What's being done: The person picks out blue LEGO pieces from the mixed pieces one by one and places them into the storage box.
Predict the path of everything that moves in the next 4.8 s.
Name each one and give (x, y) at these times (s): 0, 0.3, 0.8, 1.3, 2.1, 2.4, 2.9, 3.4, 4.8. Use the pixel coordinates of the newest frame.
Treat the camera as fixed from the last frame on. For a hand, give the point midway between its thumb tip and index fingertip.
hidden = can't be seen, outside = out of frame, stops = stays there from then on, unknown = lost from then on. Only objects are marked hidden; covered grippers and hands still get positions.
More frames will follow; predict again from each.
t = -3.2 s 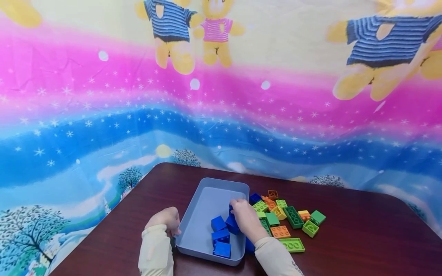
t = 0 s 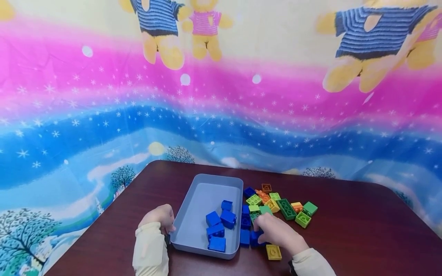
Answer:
long blue brick: (258, 238) (259, 235) (254, 223) (232, 214) (199, 228) (196, 232) (194, 241) (198, 242) (198, 242)
right hand: (259, 240) (257, 238) (251, 222) (227, 216) (195, 227) (192, 231) (189, 242) (200, 237) (244, 241)

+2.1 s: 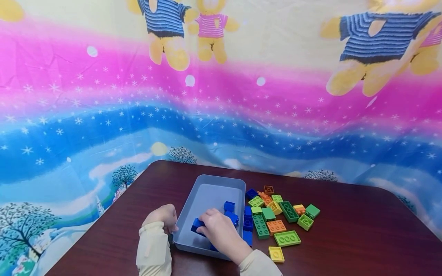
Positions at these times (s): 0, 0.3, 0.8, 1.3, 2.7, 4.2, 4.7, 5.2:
long blue brick: (202, 228) (199, 232) (196, 241) (200, 243) stops
blue square brick: (248, 238) (248, 238) (248, 238) (248, 238) (247, 238) (247, 232) (252, 214) (249, 209)
right hand: (199, 227) (195, 231) (192, 242) (203, 237) (247, 242) (251, 234) (254, 216) (249, 208)

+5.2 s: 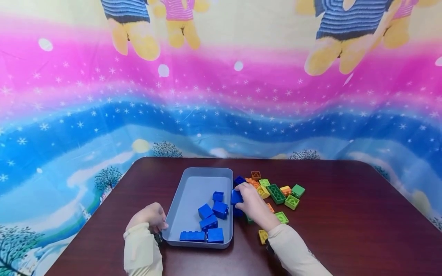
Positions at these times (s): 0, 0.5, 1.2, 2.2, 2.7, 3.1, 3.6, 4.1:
blue square brick: (237, 199) (231, 194) (225, 187) (223, 190) (224, 190) (225, 189) (227, 185) (227, 185)
right hand: (237, 197) (230, 193) (225, 187) (223, 193) (224, 195) (225, 192) (237, 183) (240, 181)

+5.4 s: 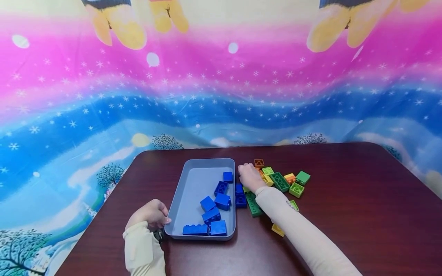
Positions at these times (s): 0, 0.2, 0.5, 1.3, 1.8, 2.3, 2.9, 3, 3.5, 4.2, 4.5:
dark blue square brick: (242, 170) (242, 170) (242, 170) (224, 169) (210, 178) (204, 185) (203, 191) stops
right hand: (242, 176) (243, 177) (243, 175) (225, 171) (210, 182) (203, 188) (201, 196) (201, 196) (202, 197) (219, 180) (229, 175)

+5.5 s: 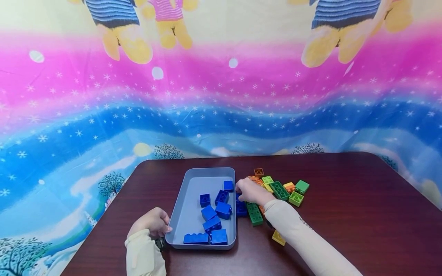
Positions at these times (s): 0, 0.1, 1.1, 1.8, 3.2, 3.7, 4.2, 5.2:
small narrow blue brick: (239, 197) (239, 197) (240, 194) (236, 181) (213, 187) (207, 189) (206, 189) (209, 193)
right hand: (239, 197) (239, 198) (240, 194) (237, 183) (215, 187) (209, 190) (206, 189) (210, 195)

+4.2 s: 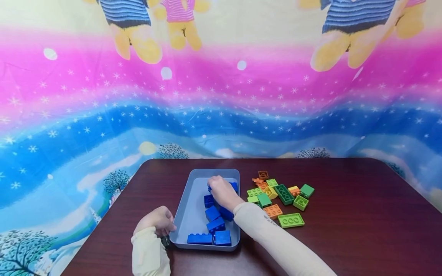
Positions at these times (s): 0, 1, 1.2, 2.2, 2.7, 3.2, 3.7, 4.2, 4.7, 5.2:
dark blue brick: (245, 211) (245, 211) (245, 211) (245, 211) (245, 211) (244, 210) (244, 210) (244, 203) (242, 187) (230, 183)
right hand: (211, 189) (215, 196) (216, 196) (236, 192) (245, 206) (244, 213) (245, 214) (244, 205) (242, 189) (232, 182)

